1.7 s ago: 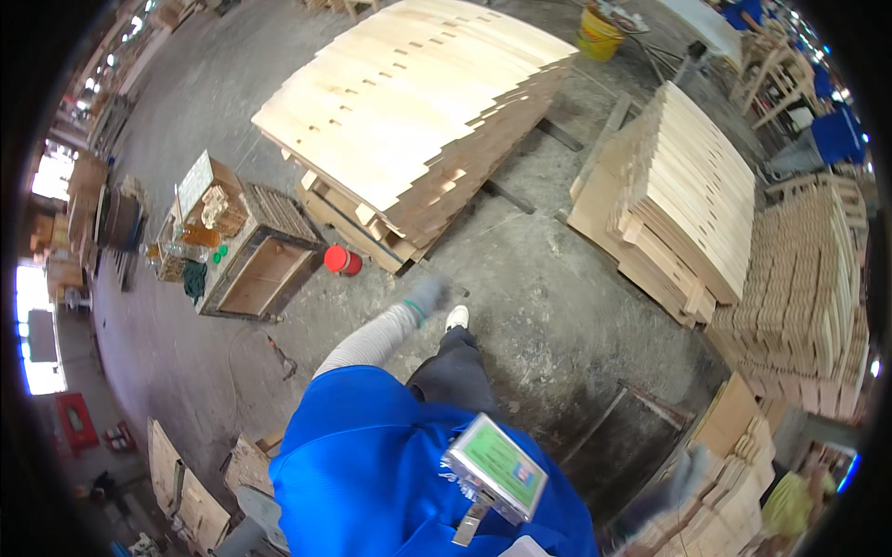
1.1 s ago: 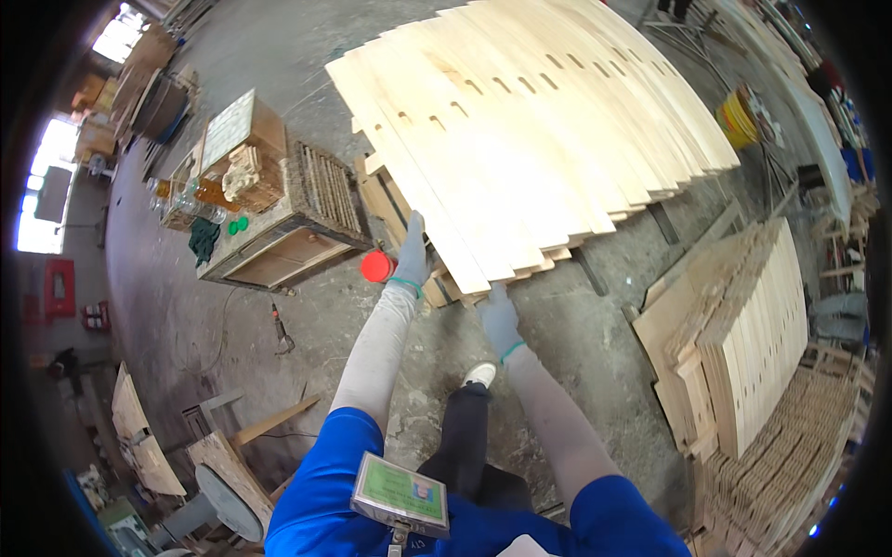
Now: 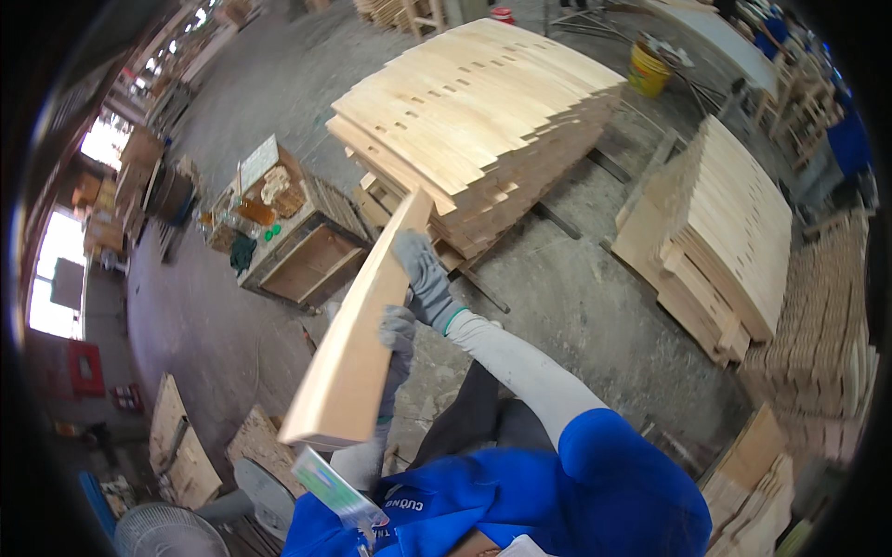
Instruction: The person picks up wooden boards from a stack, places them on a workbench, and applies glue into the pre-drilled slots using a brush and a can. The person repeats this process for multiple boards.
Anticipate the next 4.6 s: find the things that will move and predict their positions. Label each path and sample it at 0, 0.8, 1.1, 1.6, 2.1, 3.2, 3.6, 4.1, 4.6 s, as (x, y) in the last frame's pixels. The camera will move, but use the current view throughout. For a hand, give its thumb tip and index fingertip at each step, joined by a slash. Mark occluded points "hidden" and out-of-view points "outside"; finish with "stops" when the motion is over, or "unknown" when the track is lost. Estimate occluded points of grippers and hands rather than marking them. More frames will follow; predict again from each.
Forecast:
pair of slotted wooden boards: (369, 306) (632, 447) outside hidden hidden hidden hidden hidden hidden
pair of slotted wooden boards: (379, 320) (614, 334) (670, 390) outside hidden outside outside stops
left hand: (345, 310)/(383, 303) (594, 388)/(627, 339) (645, 420)/(697, 423) outside outside outside outside outside outside
right hand: (387, 284)/(397, 239) (718, 283)/(707, 261) (684, 522)/(698, 483) outside outside outside outside outside outside

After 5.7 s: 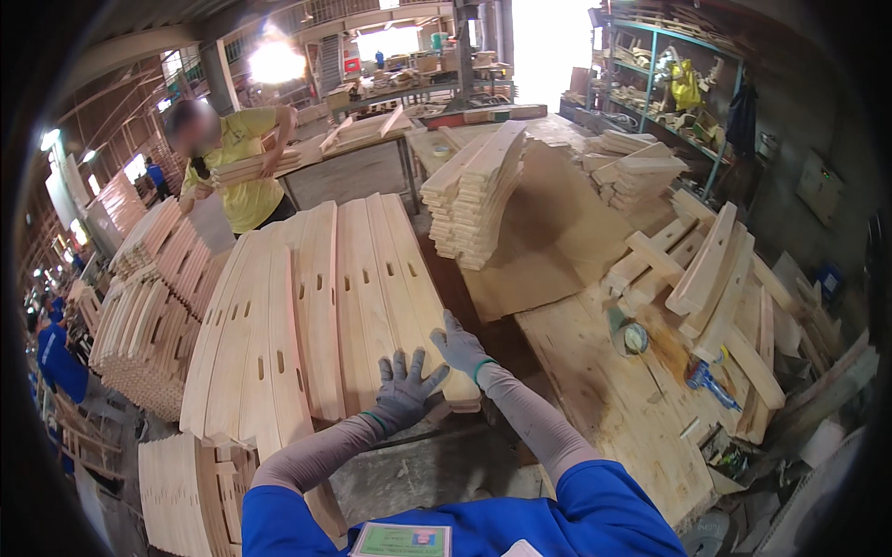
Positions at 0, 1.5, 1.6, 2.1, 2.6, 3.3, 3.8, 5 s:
pair of slotted wooden boards: (272, 362) (274, 372) (275, 374) (279, 375) (281, 365) (287, 360) (293, 360) (363, 289)
left hand: (443, 404)/(444, 364) (329, 541)/(304, 502) (332, 544)/(297, 500) (318, 532)/(275, 502) (301, 520)/(279, 481) (306, 500)/(277, 456) (288, 477)/(273, 441) (325, 372)/(303, 347)
right hand: (435, 333)/(450, 311) (444, 337)/(456, 311) (443, 336)/(453, 311) (449, 334)/(460, 311) (427, 388)/(425, 370) (338, 450)/(339, 399) (311, 469)/(313, 434) (396, 335)/(400, 330)

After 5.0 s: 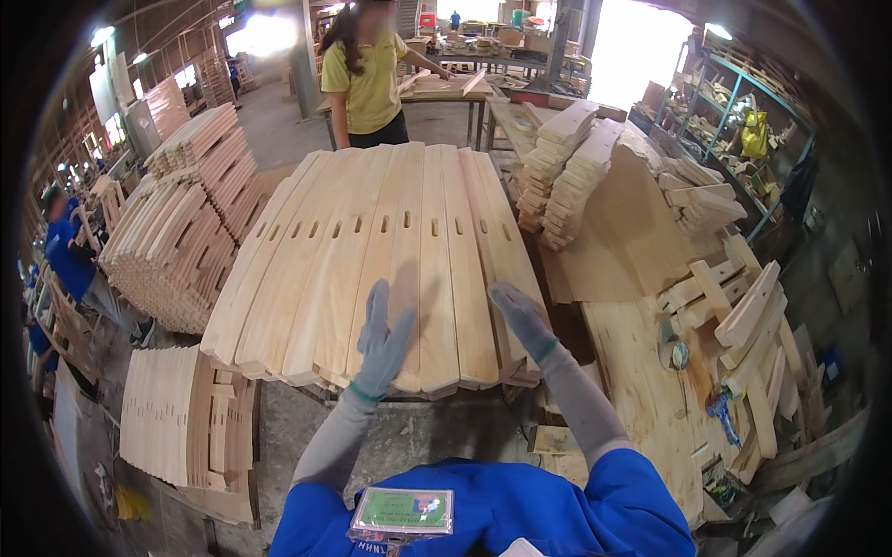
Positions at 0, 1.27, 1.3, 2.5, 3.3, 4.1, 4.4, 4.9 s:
left hand: (418, 316)/(391, 284) (390, 509)/(382, 497) (384, 517)/(376, 505) (504, 406)/(519, 378) (503, 418)/(518, 387) (508, 413)/(519, 377) (502, 397)/(529, 371) (526, 413)/(544, 386)
right hand: (491, 293)/(487, 288) (536, 521)/(541, 517) (541, 531)/(546, 528) outside outside outside outside outside

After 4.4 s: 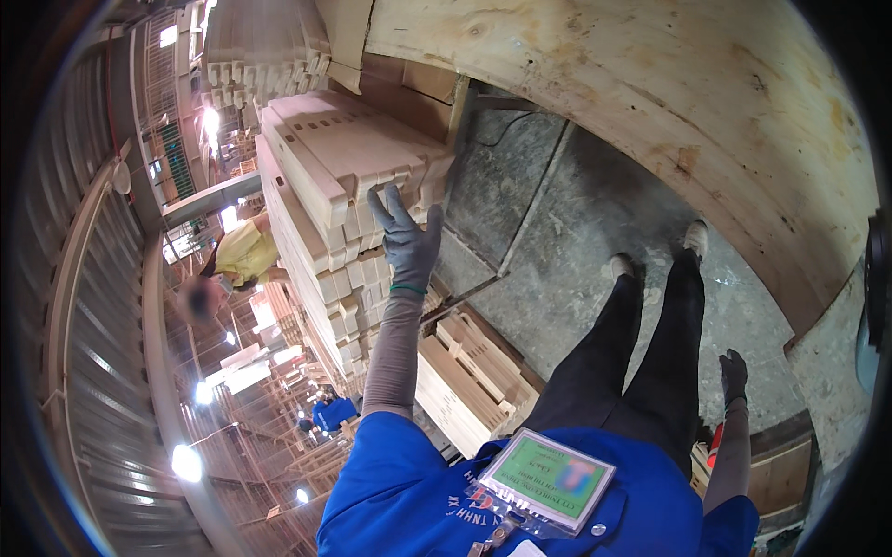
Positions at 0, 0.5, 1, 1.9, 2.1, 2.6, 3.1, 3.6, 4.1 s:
glue can with green handle: outside outside outside outside outside outside (199, 219) (250, 321) (232, 317)
thin glue brush: outside outside outside outside outside outside (236, 38) (186, 300) (199, 295)
left hand: (429, 209)/(381, 188) (413, 227)/(349, 224) (529, 308)/(504, 283) outside outside outside (236, 230)/(237, 208) (271, 336)/(277, 321) (257, 330)/(264, 322)
right hand: (721, 355)/(729, 347) (724, 343)/(732, 334) (721, 312)/(733, 300) outside outside unknown

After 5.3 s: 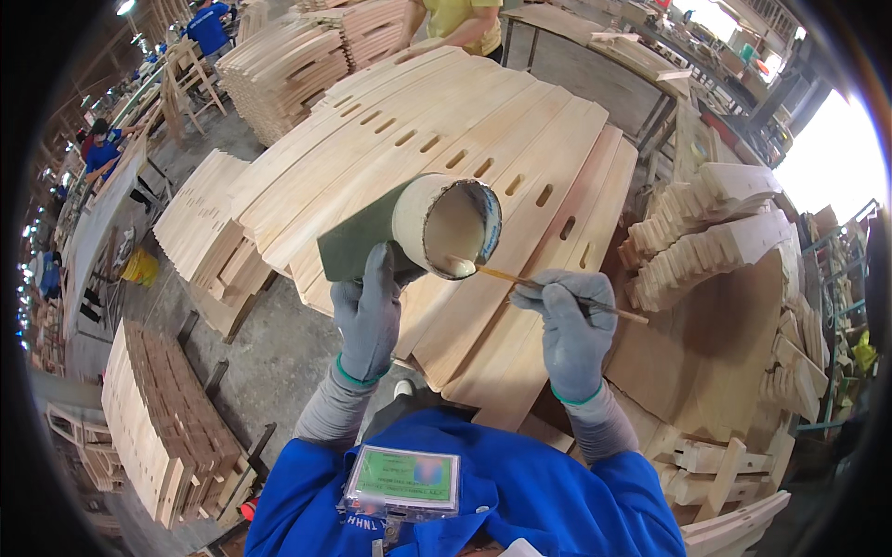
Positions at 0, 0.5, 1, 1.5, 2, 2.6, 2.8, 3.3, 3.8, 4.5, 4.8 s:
glue can with green handle: (440, 227) (429, 240) (428, 254) (428, 259) (428, 251) (443, 235) (431, 237) (415, 226) (413, 244) (414, 254) (411, 247)
thin glue brush: (551, 291) (598, 171) (568, 158) (554, 167) (563, 156) (565, 247) (569, 261) (538, 269) (545, 179) (524, 150) (520, 151)
left hand: (383, 253)/(393, 252) (380, 263)/(392, 277) (391, 285)/(397, 283) (392, 289)/(394, 278) (395, 285)/(390, 265) (383, 246)/(398, 238) (373, 264)/(379, 243) (360, 250)/(382, 260) (373, 266)/(392, 278) (386, 290)/(382, 274) (372, 272)/(389, 280)
right hand: (557, 293)/(559, 286) (606, 153)/(604, 161) (556, 149)/(564, 157) (542, 178)/(553, 180) (551, 161)/(556, 163) (555, 251)/(567, 243) (569, 261)/(579, 250) (550, 271)/(555, 261) (568, 168)/(565, 171) (506, 156)/(521, 162) (507, 156)/(520, 162)

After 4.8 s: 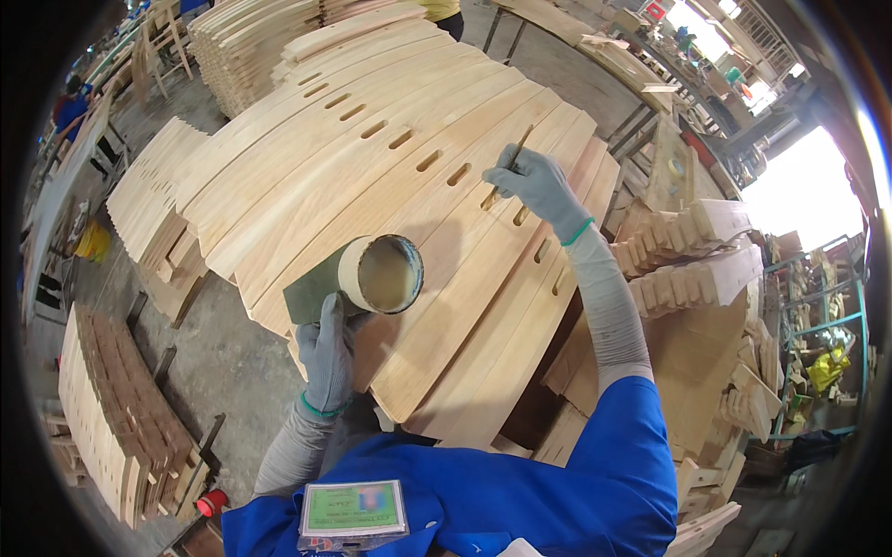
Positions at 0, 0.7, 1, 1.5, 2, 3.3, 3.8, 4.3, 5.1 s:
glue can with green handle: (378, 274) (346, 207) (356, 210) (337, 204) (360, 190) (358, 199) (348, 191) (324, 213) (322, 185)
thin glue brush: (510, 164) (534, 174) (484, 228) (448, 298) (465, 267) (494, 134) (518, 140) (439, 237) (419, 264)
left hand: (330, 296)/(350, 305) (296, 229)/(307, 205) (296, 238)/(298, 201) (286, 256)/(287, 236) (309, 230)/(301, 200) (315, 224)/(316, 199) (308, 222)/(306, 194) (256, 247)/(257, 220) (285, 238)/(273, 208)
right hand: (494, 168)/(508, 176) (525, 175)/(531, 177) (454, 233)/(474, 222) (452, 314)/(473, 317) (474, 266)/(481, 263) (479, 135)/(492, 140) (514, 132)/(519, 133) (423, 245)/(440, 229) (425, 260)/(432, 259)

